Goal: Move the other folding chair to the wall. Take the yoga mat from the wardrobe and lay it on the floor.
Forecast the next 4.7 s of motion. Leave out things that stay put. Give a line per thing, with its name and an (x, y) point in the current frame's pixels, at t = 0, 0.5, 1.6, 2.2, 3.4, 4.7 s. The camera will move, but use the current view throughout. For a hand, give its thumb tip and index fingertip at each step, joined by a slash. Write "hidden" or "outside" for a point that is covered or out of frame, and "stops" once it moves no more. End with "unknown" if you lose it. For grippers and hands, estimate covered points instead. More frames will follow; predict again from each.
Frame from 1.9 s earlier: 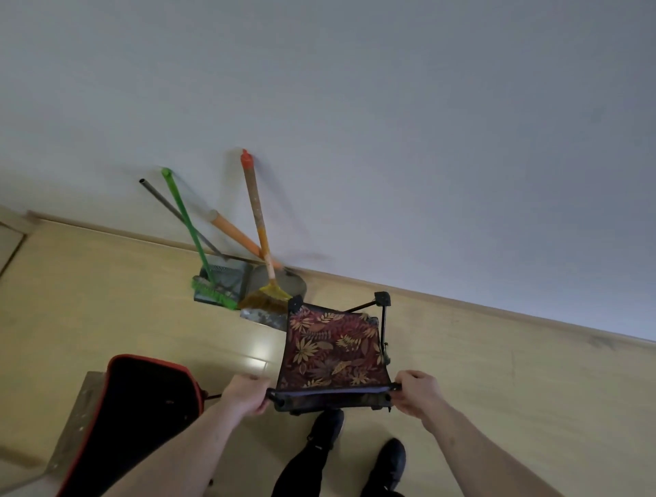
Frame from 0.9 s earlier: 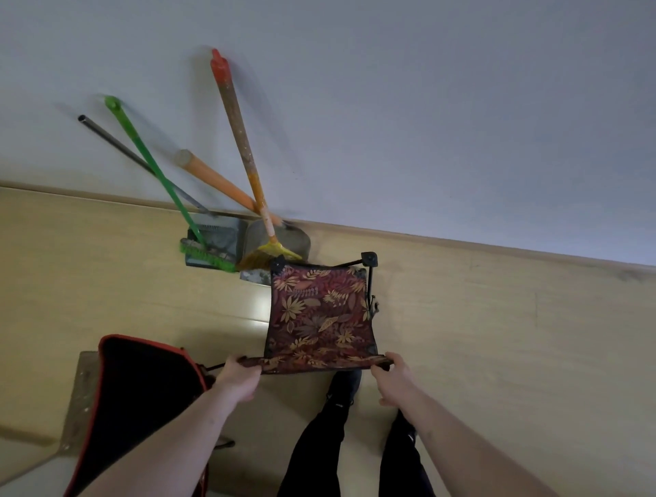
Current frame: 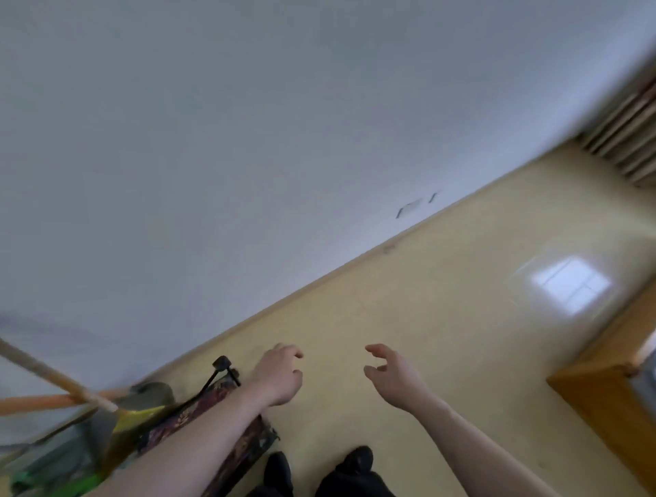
left hand: (298, 368)/(303, 352) (514, 298)/(527, 287) outside outside unknown
right hand: (367, 367)/(365, 347) (591, 348)/(589, 328) outside unknown

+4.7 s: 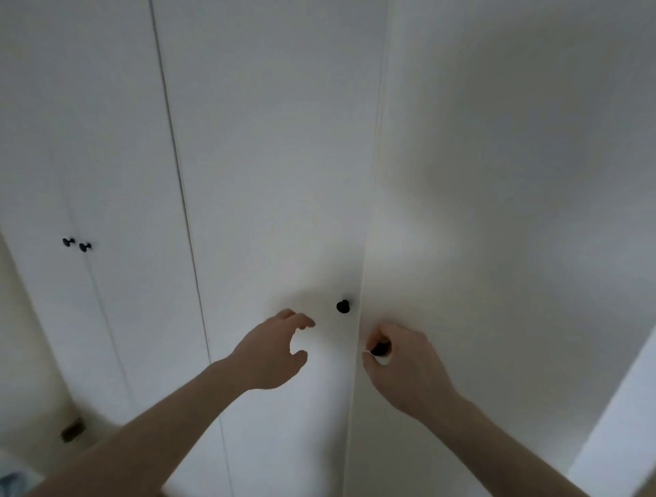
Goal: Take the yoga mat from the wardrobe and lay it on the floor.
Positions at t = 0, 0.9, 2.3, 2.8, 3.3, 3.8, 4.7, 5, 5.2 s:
white wardrobe door with black knob: (502, 236) (539, 325) outside stops
black yoga mat: hidden (393, 477) (393, 477) (393, 477) (401, 462) (406, 463) outside outside outside
left hand: (305, 348)/(316, 320) (340, 320)/(348, 310) (391, 460)/(402, 427) (408, 448)/(409, 424) (415, 459)/(402, 423) (417, 461)/(415, 454) outside outside outside
right hand: (368, 355)/(372, 354) (398, 472)/outside outside outside/(476, 488) outside/(458, 494) outside outside outside outside

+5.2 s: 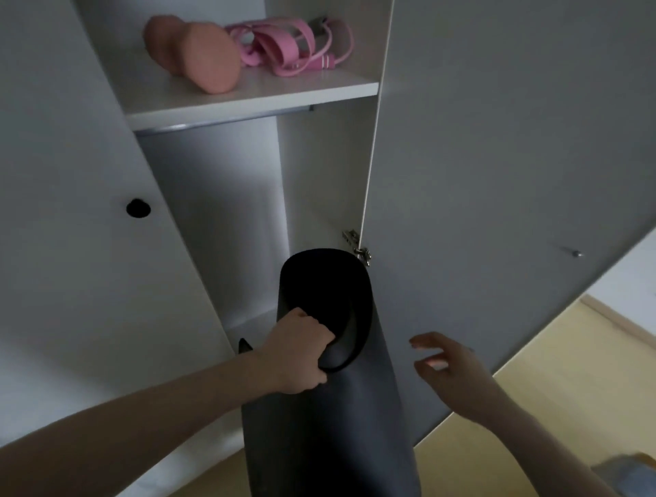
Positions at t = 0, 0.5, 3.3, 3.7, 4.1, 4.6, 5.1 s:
white wardrobe door with black knob: (492, 179) (492, 179) hidden (252, 43) (252, 43) (252, 43) hidden
black yoga mat: (330, 395) (288, 390) hidden outside (402, 396) (555, 329) (611, 288)
left hand: (330, 371)/(322, 356) (298, 344)/(286, 329) unknown
right hand: (419, 363)/(410, 344) (518, 344)/(572, 297) unknown

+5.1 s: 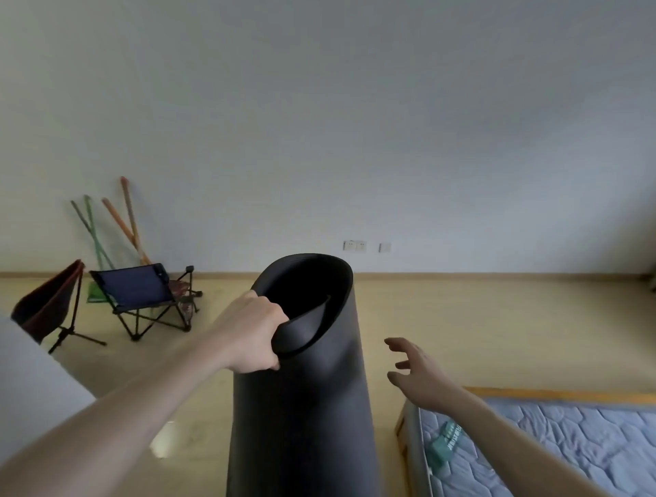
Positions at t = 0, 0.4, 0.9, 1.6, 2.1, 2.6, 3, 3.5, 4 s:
black yoga mat: (302, 389) (308, 320) (360, 260) (411, 218) (464, 216) (531, 223) (569, 231) (617, 238) (647, 260)
left hand: (288, 366)/(278, 341) (321, 289)/(320, 273) (362, 226)/(357, 215) (422, 189)/(421, 182) (479, 189)/(478, 183) (541, 192)/(535, 188) (589, 201)/(586, 194) (638, 222)/(638, 220) (654, 247)/outside
right hand: (389, 372)/(386, 339) (408, 329)/(410, 305) (415, 266)/(417, 251) (447, 231)/(456, 226) (500, 237)/(512, 234) (556, 248)/(567, 250) (572, 265)/(580, 274) (599, 271)/(595, 281) (640, 296)/(641, 309)

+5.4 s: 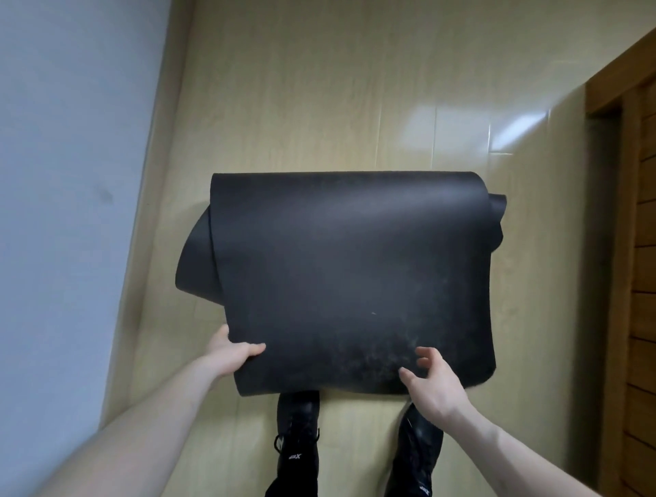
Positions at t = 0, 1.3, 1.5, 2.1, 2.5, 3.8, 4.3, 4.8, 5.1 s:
black yoga mat: (348, 282) (358, 229) (357, 225) (340, 212) (350, 212) (353, 206) (358, 203) (364, 194) (366, 191)
left hand: (263, 348)/(246, 332) (289, 242)/(290, 243) (280, 222)/(279, 220) (237, 195)/(230, 192) (243, 251)/(212, 218) (333, 167)/(319, 172) (340, 145)/(331, 128) (355, 168)/(346, 163) (355, 142)/(344, 110)
right hand: (403, 366)/(417, 348) (410, 282)/(411, 296) (418, 222)/(444, 230) (400, 119)/(430, 102) (418, 243)/(438, 219) (400, 208)/(418, 186) (406, 213)/(421, 193) (411, 205)/(419, 190) (411, 205)/(416, 194)

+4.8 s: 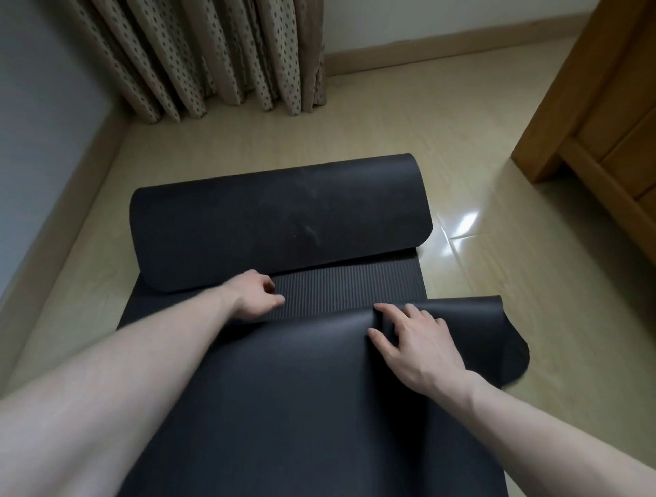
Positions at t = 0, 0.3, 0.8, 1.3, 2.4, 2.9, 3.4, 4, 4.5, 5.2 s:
black yoga mat: (302, 328) (306, 322) (296, 309) (284, 342) hidden hidden hidden hidden hidden hidden
left hand: (282, 294)/(272, 291) (277, 261)/(256, 230) (295, 344)/(285, 327) (265, 430)/(241, 403) unknown
right hand: (371, 327)/(378, 302) (373, 327)/(376, 308) (383, 329)/(398, 288) (445, 368)/(460, 349) unknown

